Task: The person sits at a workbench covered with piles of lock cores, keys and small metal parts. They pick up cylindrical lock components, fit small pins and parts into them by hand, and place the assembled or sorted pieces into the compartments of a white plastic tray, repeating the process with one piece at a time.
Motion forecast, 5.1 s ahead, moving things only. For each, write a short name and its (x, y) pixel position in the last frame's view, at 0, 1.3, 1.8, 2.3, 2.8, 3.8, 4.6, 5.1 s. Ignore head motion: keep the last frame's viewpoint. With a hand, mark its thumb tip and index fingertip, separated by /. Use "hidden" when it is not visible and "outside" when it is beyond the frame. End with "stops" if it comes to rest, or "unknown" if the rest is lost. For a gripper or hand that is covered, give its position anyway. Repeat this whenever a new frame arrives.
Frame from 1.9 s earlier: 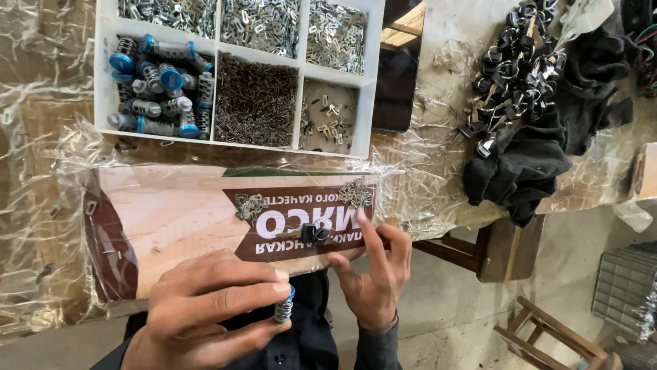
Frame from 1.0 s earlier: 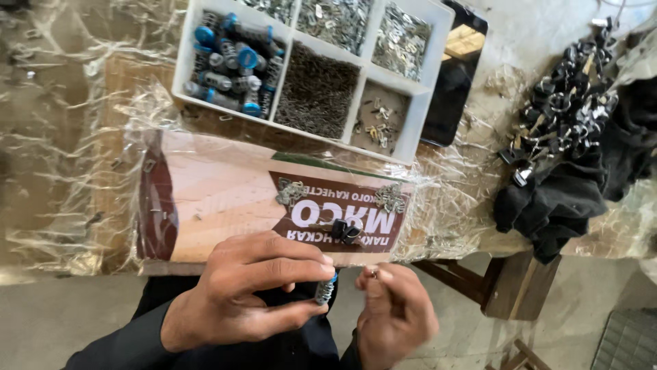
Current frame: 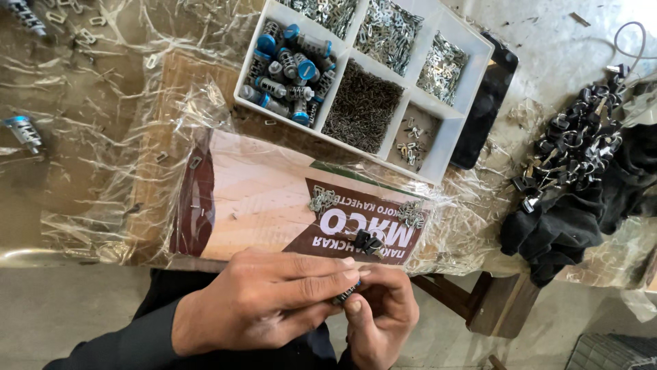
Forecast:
grey lock core with blue cap: (347, 292) (312, 277) (299, 265) (301, 248) (296, 251) hidden hidden hidden
black-headed key set: (366, 243) (339, 278) (332, 273) (321, 248) (317, 259) hidden hidden hidden
left hand: (329, 308)/(347, 278) (304, 280)/(309, 261) (284, 266)/(293, 258) (297, 262)/(289, 243) (287, 264)/(285, 241) (152, 167)/(150, 145) (210, 163)/(218, 137) outside
right hand: (353, 294)/(365, 276) (333, 273)/(347, 270) (323, 275)/(340, 263) (312, 260)/(325, 242) (329, 248)/(330, 238) (392, 231)/(394, 194) (343, 245)/(340, 224) (332, 233)/(331, 217)

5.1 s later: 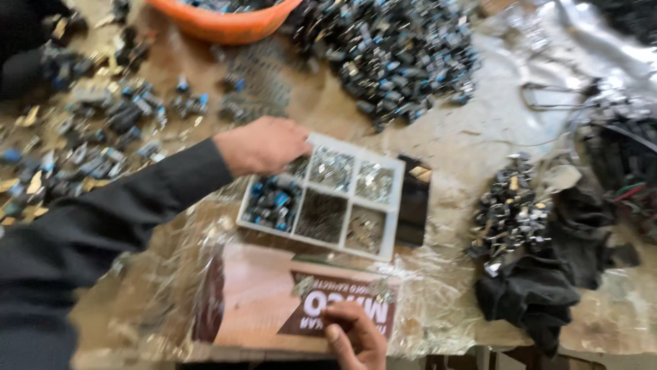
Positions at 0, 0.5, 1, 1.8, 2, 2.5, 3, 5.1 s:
left hand: (289, 162)/(302, 154) (284, 161)/(298, 157) (292, 151)/(306, 151) (273, 170)/(287, 162) (224, 251)/(253, 230) (213, 301)/(235, 274) (231, 299)/(220, 254) outside/(339, 365)
right hand: (331, 329)/(329, 313) (333, 308)/(331, 296) (333, 307)/(331, 294) (330, 319)/(328, 307) (327, 323)/(325, 311) (332, 327)/(329, 313) (333, 324)/(331, 311) (326, 319)/(326, 310)

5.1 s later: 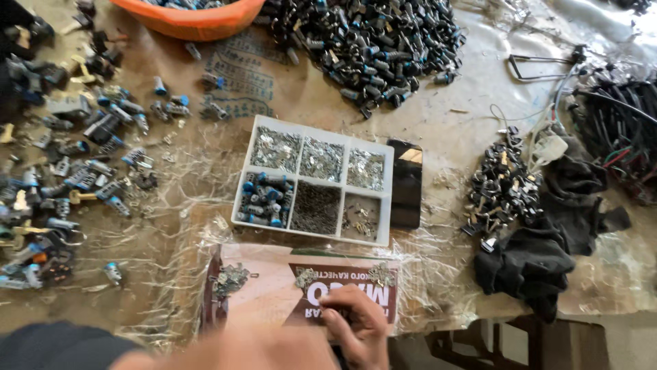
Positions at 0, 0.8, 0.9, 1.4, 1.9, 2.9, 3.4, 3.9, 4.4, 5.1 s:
grey lock core with blue cap: hidden (276, 225) (278, 235) (279, 258) (285, 277) (284, 278) (275, 263) (309, 255) (293, 225) (303, 219)
left hand: outside/(341, 351) (270, 236)/(280, 215) (269, 247)/(279, 223) (272, 273)/(282, 247) (279, 289)/(287, 265) (277, 290)/(285, 267) (272, 277)/(275, 251) (302, 267)/(308, 235) (297, 239)/(294, 202) (307, 233)/(299, 202)
right hand: (328, 308)/(327, 299) outside/(564, 235) outside/(600, 226) (653, 316)/(584, 223) (549, 213)/(539, 164) (530, 148)/(535, 132) (449, 151)/(461, 143) (320, 270)/(325, 257) (324, 219)/(327, 210) (321, 207)/(322, 203)

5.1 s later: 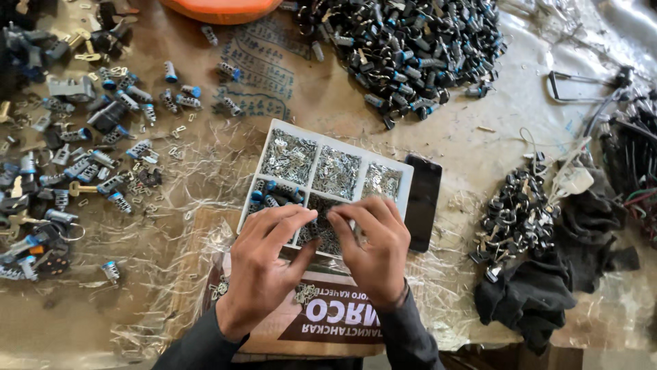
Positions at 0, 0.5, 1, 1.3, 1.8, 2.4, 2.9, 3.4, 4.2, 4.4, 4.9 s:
grey lock core with blue cap: (312, 229) (319, 235) (320, 238) (317, 230) (316, 231) (318, 238) (322, 239) (318, 232) (317, 241) (320, 234) (317, 230)
left hand: (314, 243)/(310, 213) (319, 247)/(317, 218) (318, 248)/(323, 220) (314, 243)/(313, 214) (314, 243)/(313, 215) (319, 251)/(312, 222) (317, 253)/(315, 223) (314, 245)/(314, 215) (318, 254)/(321, 223) (316, 250)/(319, 217) (317, 246)/(311, 215)
right hand: (331, 217)/(334, 213) (332, 232)/(330, 227) (329, 238)/(330, 232) (325, 222)/(330, 213) (326, 215)/(330, 209) (328, 235)/(328, 238) (328, 235)/(333, 224) (333, 228)/(333, 219) (330, 244)/(331, 240) (331, 228)/(336, 217) (333, 235)/(334, 229)

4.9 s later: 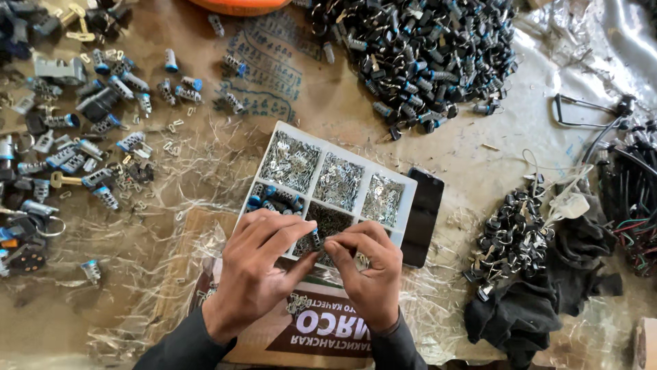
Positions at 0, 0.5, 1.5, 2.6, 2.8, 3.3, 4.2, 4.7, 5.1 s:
grey lock core with blue cap: (315, 238) (317, 246) (315, 248) (315, 247) (317, 248) (318, 251) (314, 245) (323, 257) (306, 251)
left hand: (313, 254)/(310, 223) (313, 262)/(317, 227) (315, 262)/(317, 232) (316, 259)/(316, 230) (317, 259)/(317, 231) (319, 261)/(319, 233) (315, 258)/(314, 227) (314, 269)/(315, 242) (308, 261)/(306, 250)
right hand: (330, 243)/(331, 238) (329, 248)/(330, 242) (329, 250)/(331, 243) (332, 245)/(332, 240) (332, 244)/(331, 237) (346, 236)/(351, 232) (331, 249)/(332, 245) (330, 261)/(334, 252) (445, 225)/(459, 224)

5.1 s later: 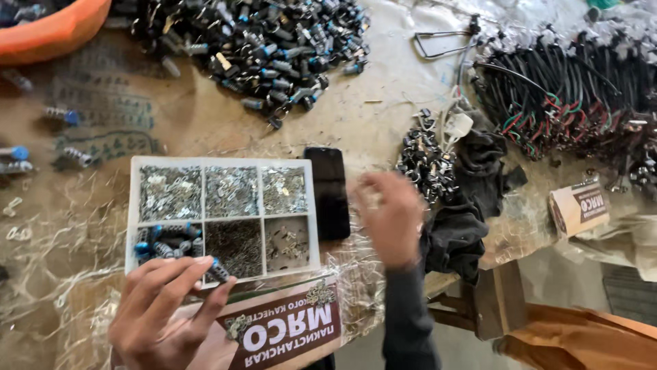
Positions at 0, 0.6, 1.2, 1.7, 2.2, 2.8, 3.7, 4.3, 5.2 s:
grey lock core with blue cap: (218, 271) (193, 257) (214, 283) (212, 299) outside outside outside outside outside
black-headed key set: hidden (399, 130) (381, 130) stops
left hand: (226, 280)/(214, 271) (202, 260)/(184, 247) (224, 287)/(197, 273) (225, 321)/(203, 301) outside/(288, 369) outside/(218, 364) outside/(242, 360) outside/(261, 366) outside
right hand: (353, 187)/(365, 181) (406, 145)/(410, 135) (383, 265)/(379, 259) (367, 265)/(372, 261) (367, 283)/(378, 276) outside/(260, 328) outside/(280, 319) outside outside/(294, 364)

